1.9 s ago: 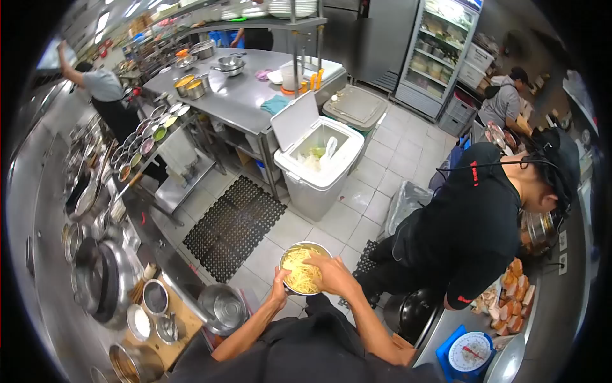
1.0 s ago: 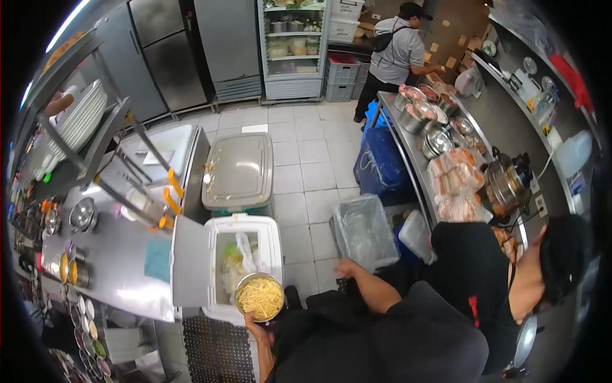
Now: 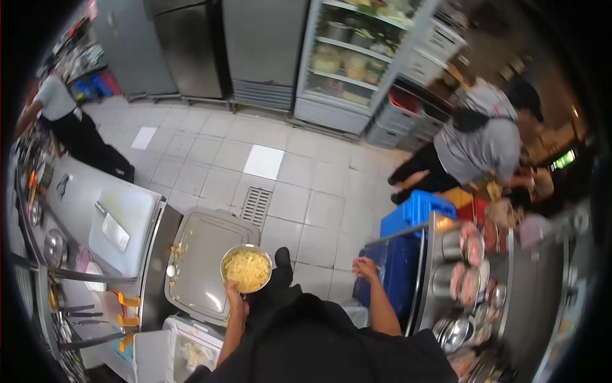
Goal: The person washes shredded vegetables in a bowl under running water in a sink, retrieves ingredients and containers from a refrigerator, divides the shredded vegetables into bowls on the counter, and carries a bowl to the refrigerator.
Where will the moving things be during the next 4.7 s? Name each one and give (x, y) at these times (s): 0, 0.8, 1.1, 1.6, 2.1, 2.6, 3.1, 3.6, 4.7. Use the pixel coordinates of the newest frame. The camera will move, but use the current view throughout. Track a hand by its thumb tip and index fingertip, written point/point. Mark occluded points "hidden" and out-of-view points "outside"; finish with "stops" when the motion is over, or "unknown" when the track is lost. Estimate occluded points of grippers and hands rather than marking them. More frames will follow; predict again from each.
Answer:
steel container of yellow shredded vegetables: (247, 270) (127, 212) (123, 207) stops
dark refrigerator door with white lining: (191, 56) (191, 56) (191, 56) (191, 56) (191, 56) (189, 45) (175, 43) (203, 73) (188, 43)
left hand: (235, 281)/(236, 273) (130, 210)/(133, 218) (127, 196)/(135, 199) (152, 70)/(155, 74) (154, 41)/(152, 43) (157, 31)/(160, 29) (145, 48)/(147, 50) (135, 76)/(139, 73) (151, 84)/(152, 85)
right hand: (355, 259)/(354, 259) (320, 134)/(320, 140) (275, 104)/(275, 107) (234, 99)/(234, 103) (201, 69)/(201, 71) (173, 78)/(175, 79) (162, 76)/(165, 78) (164, 92)/(169, 99) (188, 79)/(190, 81)

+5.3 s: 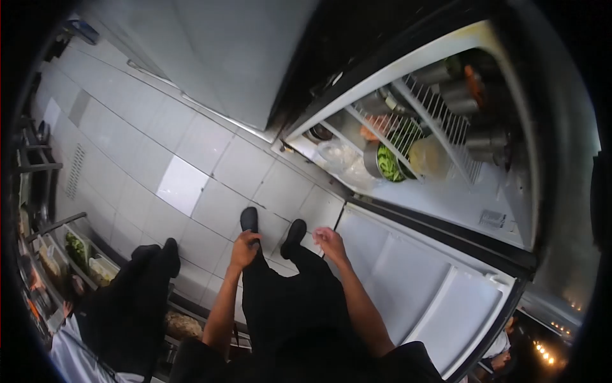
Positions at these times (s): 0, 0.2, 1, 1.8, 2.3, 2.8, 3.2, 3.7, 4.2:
plastic bag of orange food: (375, 128) (375, 128) (379, 122) (352, 138) (270, 310) (262, 361) outside hidden hidden
left hand: (255, 242)/(260, 234) (263, 228)/(265, 223) (287, 227)/(289, 226) (281, 237)/(285, 236) (254, 315)/(263, 301) (254, 374)/(252, 366) outside (218, 347)/(208, 349) (313, 143)/(310, 142)
right hand: (315, 231)/(316, 229) (312, 207)/(314, 203) (354, 118)/(364, 116) (346, 143)/(347, 135) (284, 316)/(276, 308) (343, 244)/(346, 244) (290, 283)/(294, 284) (342, 275)/(344, 270) (377, 280)/(378, 276)

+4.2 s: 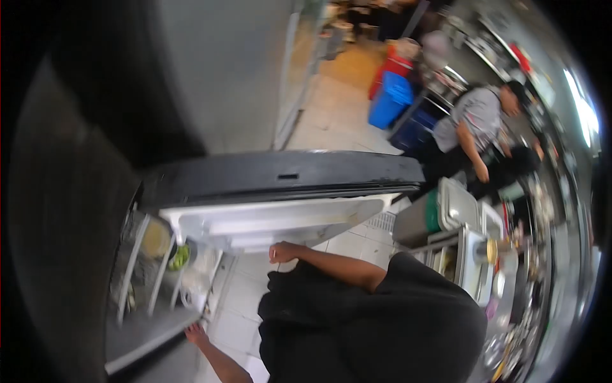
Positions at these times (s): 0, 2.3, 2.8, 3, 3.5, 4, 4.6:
dark refrigerator door with white lining: (282, 203) (282, 203) (282, 203) (282, 203) (265, 216) (245, 233) (245, 233)
left hand: (183, 327)/(186, 323) (143, 284)/(144, 280) (151, 292)/(152, 288) unknown
right hand: (273, 264)/(272, 258) (331, 155)/(335, 134) (349, 154)/(354, 131) unknown

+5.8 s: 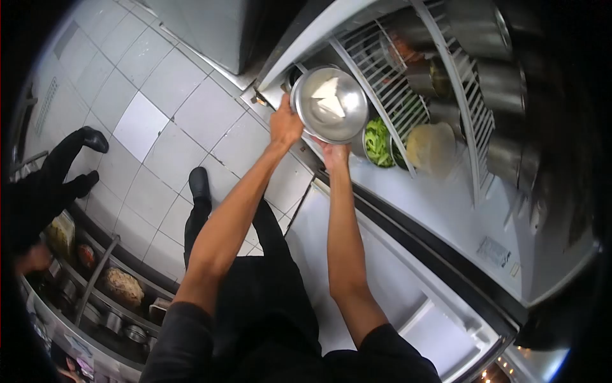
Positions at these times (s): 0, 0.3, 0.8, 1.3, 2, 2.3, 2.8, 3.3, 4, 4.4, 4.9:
steel bowl and container of white tofu: (330, 105) (341, 94) (356, 81) (357, 81) (351, 76) (354, 82) (356, 101) (352, 76) (345, 71) stops
left hand: (303, 101)/(293, 97) (318, 94)/(306, 90) (226, 187)/(220, 174) (199, 237)/(196, 229) (202, 236)/(202, 227) (204, 234)/(204, 225) stops
right hand: (335, 121)/(333, 115) (350, 106)/(344, 99) (355, 106)/(350, 104) (360, 97)/(355, 95) (361, 95)/(358, 92) (365, 111)/(362, 106) (369, 130)/(364, 125) (364, 104)/(362, 100) (359, 97)/(360, 97) (350, 118)/(351, 117) (399, 31)/(432, 25)

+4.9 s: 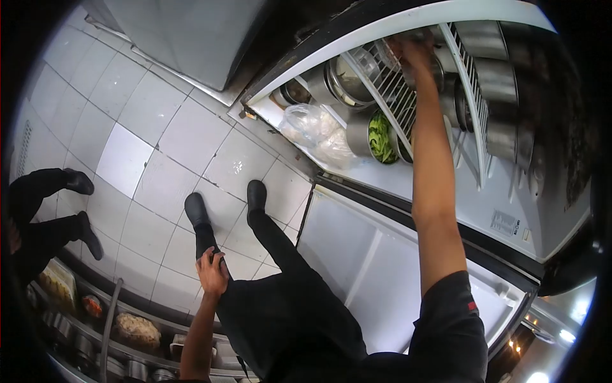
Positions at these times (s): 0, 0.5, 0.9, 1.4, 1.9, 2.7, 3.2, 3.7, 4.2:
steel container of pale shredded vegetables: hidden hidden (416, 42) (412, 50) (411, 55) (417, 118) (241, 307) outside outside
left hand: (221, 262)/(222, 252) (222, 264)/(221, 255) (224, 263)/(224, 254) (232, 260)/(229, 250) (274, 219)/(267, 208) (349, 82)/(359, 97) (196, 310)/(203, 284) outside outside
right hand: (394, 32)/(423, 24) (407, 36)/(427, 32) (411, 40)/(425, 40) (411, 82)/(420, 71) (429, 62)/(406, 65) (419, 150)/(400, 137) (277, 286)/(251, 262) outside outside

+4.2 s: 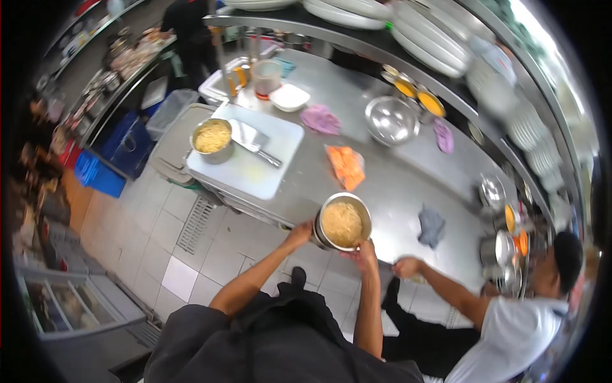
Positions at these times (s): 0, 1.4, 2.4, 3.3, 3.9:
steel container of pale shredded vegetables: (343, 222) (324, 176) (324, 176) hidden hidden
left hand: (311, 214)/(312, 222) (125, 231)/(125, 230) (137, 104)/(138, 106) (214, 28)/(216, 30) (242, 1)/(244, 3)
right hand: (354, 238)/(355, 233) (169, 137)/(172, 130) (153, 150)/(156, 154) (223, 43)/(229, 44) (258, 20)/(261, 21)

